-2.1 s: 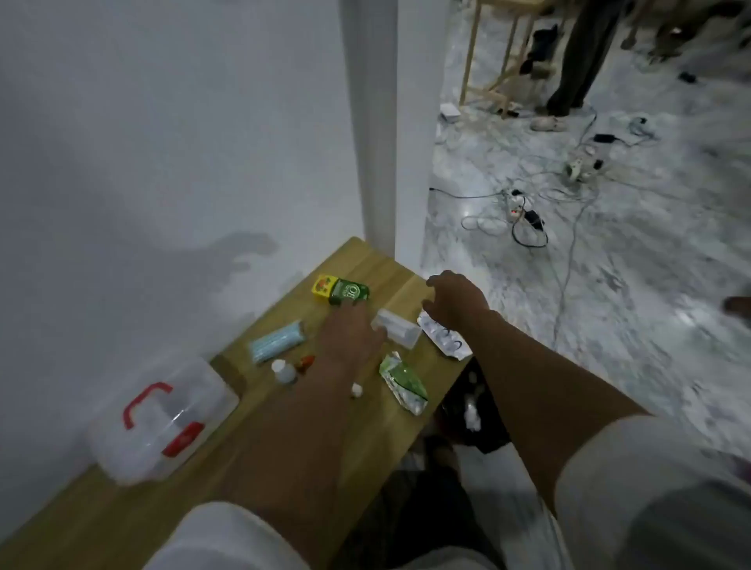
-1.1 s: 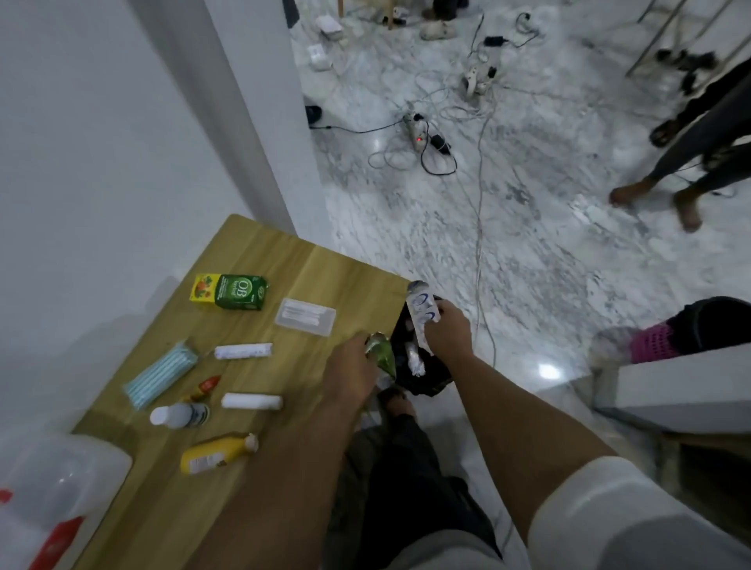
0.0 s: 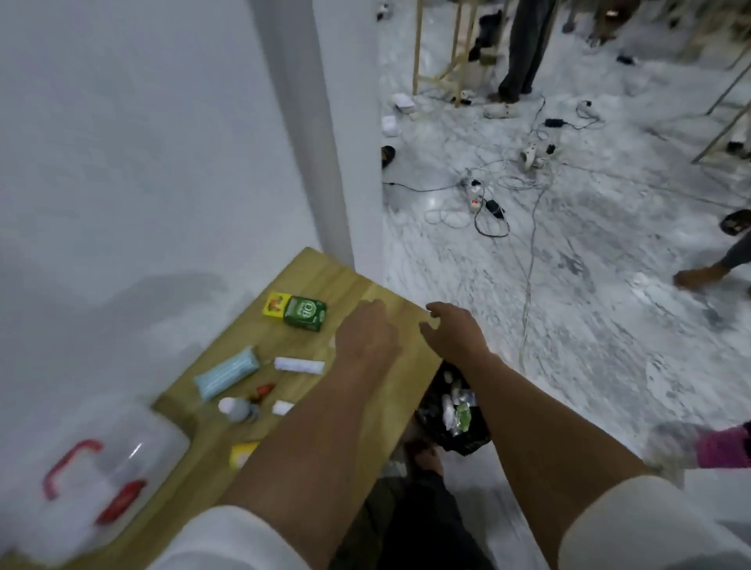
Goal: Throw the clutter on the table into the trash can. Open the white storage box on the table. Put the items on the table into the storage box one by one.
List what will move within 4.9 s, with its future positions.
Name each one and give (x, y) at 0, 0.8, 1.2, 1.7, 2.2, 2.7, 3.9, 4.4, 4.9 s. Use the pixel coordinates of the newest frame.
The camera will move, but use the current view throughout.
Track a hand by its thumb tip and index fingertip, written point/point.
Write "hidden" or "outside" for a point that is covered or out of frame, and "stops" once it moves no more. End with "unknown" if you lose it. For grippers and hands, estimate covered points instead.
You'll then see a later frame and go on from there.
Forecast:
white storage box with red handle: (94, 484) (103, 482) (149, 531) outside outside outside (176, 550) stops
green and yellow carton: (295, 310) (295, 310) (295, 310) (295, 310) (295, 310) (295, 310) (283, 317) (229, 334) (190, 527)
left hand: (386, 321)/(381, 313) (47, 529)/(6, 527) outside outside outside outside outside outside outside
right hand: (419, 324)/(428, 307) (95, 480)/(111, 433) (146, 546)/(152, 489) outside outside outside (307, 338)/(309, 313) (260, 350)/(257, 325) (213, 506)/(173, 493)

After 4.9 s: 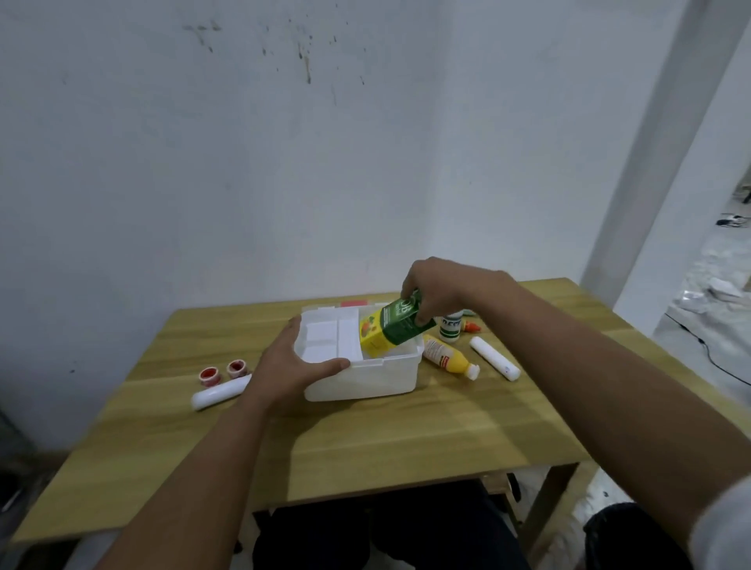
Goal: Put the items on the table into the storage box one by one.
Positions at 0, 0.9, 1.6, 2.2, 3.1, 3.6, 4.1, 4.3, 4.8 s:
green and yellow carton: (393, 326) (372, 344) stops
clear plastic case: (588, 353) (588, 353) (578, 348) (396, 317) (367, 339) (367, 339) (367, 339) hidden hidden
pack of blue face masks: (448, 303) (448, 303) (448, 303) (448, 303) (448, 303) (442, 298) (429, 260) (404, 324) (369, 352)
right hand: (420, 319)/(403, 294) (402, 286)/(400, 280) (588, 377)/(603, 352) (420, 331)/(418, 298) (406, 278)/(403, 269) (467, 307)/(463, 293) (452, 270)/(443, 251) (434, 312)/(410, 301) (381, 351)/(379, 349)

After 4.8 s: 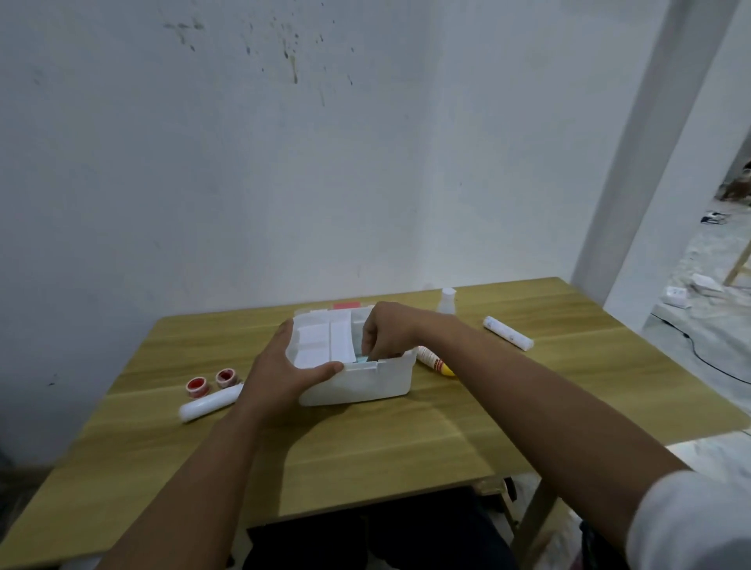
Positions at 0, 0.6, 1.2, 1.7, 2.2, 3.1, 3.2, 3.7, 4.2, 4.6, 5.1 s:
white bottle with green label: (447, 302) (447, 302) (433, 277) (376, 316) (390, 332) (400, 328) stops
yellow bottle with white cap: (435, 362) (435, 362) (435, 362) (435, 362) (435, 362) (433, 361) (434, 360) (414, 294) (393, 341) stops
small orange bottle with red cap: (462, 328) (462, 328) (462, 328) (462, 328) (462, 328) (462, 328) (462, 328) (462, 328) (462, 328) (462, 328) (447, 322)
right hand: (374, 357)/(372, 354) (427, 279)/(423, 271) (434, 258)/(435, 249) (381, 297)/(378, 289) (399, 300)/(391, 291) (460, 377)/(455, 353) (459, 372)/(456, 348) (427, 272)/(420, 256) (399, 333)/(386, 317) (446, 284)/(436, 280) (461, 327)/(458, 326)

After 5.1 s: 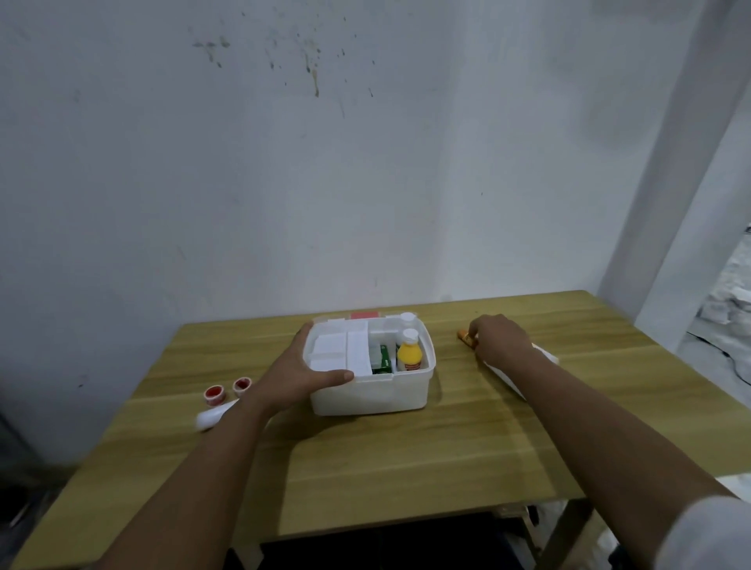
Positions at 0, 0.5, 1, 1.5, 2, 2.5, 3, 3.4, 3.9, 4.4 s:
small orange bottle with red cap: (466, 337) (449, 350) (397, 309) (395, 339) (394, 361) stops
white bandage roll: (505, 378) (505, 378) (505, 378) (505, 378) (505, 378) (497, 353) (495, 331) (431, 318) (407, 331) (408, 338)
white bandage roll: (546, 354) (546, 354) (546, 354) (546, 354) (527, 341) (515, 333) (506, 327) (443, 320) (420, 331) hidden
right hand: (481, 341)/(478, 340) (450, 352)/(462, 352) (402, 309)/(399, 295) (394, 350)/(392, 359) (473, 336)/(476, 332) (492, 349)/(511, 348) (490, 330)/(507, 329) (422, 320)/(431, 283) (401, 355)/(411, 313) (401, 346)/(404, 343)

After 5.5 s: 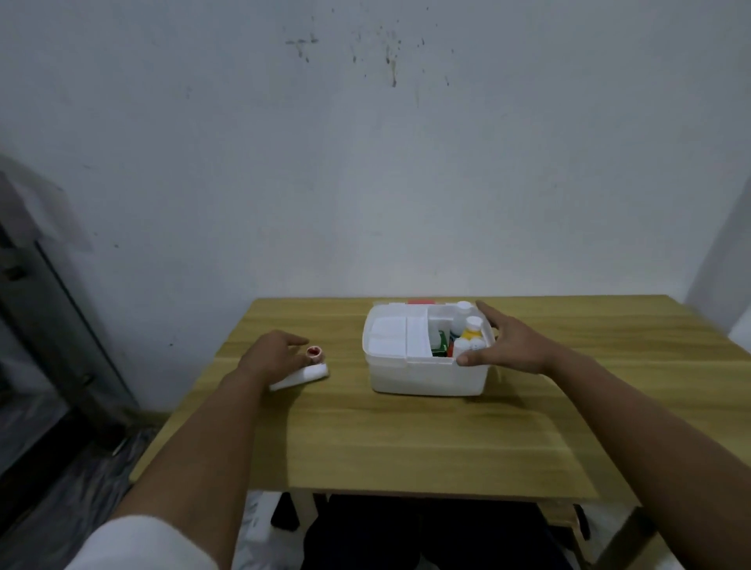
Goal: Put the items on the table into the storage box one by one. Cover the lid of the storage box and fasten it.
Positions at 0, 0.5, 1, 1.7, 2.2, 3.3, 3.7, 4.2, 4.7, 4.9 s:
thick white gauze roll: (299, 376) (299, 376) (299, 376) (299, 376) (299, 376) (422, 344) (415, 334) stops
red and white tape roll: hidden (305, 350) (379, 312) (379, 333) (379, 346) stops
red and white tape roll: (313, 354) (319, 349) (397, 309) (395, 336) stops
left hand: (311, 357)/(306, 342) (324, 354)/(325, 349) (403, 320)/(400, 304) (401, 341)/(394, 338) (378, 317)/(376, 307) (430, 319)/(417, 313) (392, 283)/(383, 291) (380, 274)/(379, 303) (369, 229)/(373, 250) (381, 266)/(381, 296)
right hand: (462, 361)/(466, 311) (459, 365)/(468, 311) (462, 362)/(467, 310) (461, 362)/(467, 312) (463, 361)/(468, 310) (468, 357)/(472, 307) (486, 286)/(485, 302) (466, 282)/(462, 304) (484, 233)/(478, 248) (474, 280)/(471, 279)

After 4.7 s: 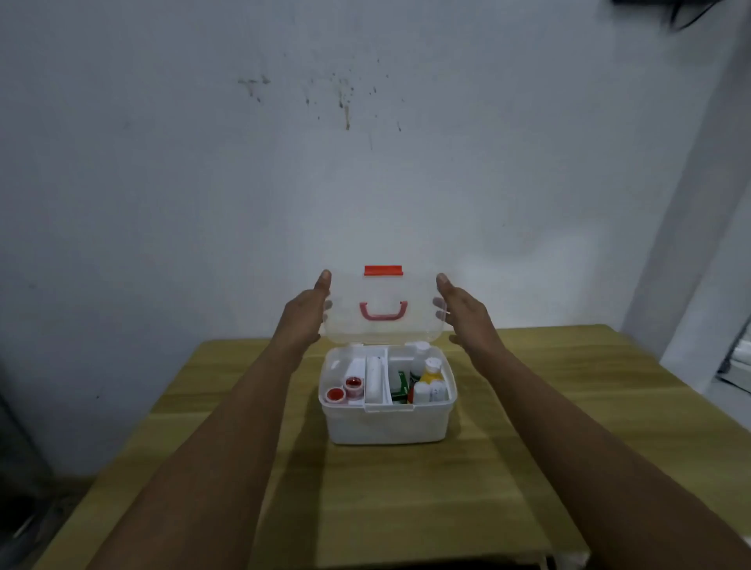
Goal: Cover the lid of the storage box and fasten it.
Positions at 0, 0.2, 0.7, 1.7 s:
white storage box with red handle: (387, 391) (388, 401) (392, 411) (399, 338)
left hand: (324, 272)/(329, 291) (336, 313)/(338, 342) (360, 399)/(347, 362) (385, 359)/(367, 307)
right hand: (440, 277)/(435, 289) (432, 326)/(430, 322) (417, 402)/(431, 365) (411, 356)/(427, 310)

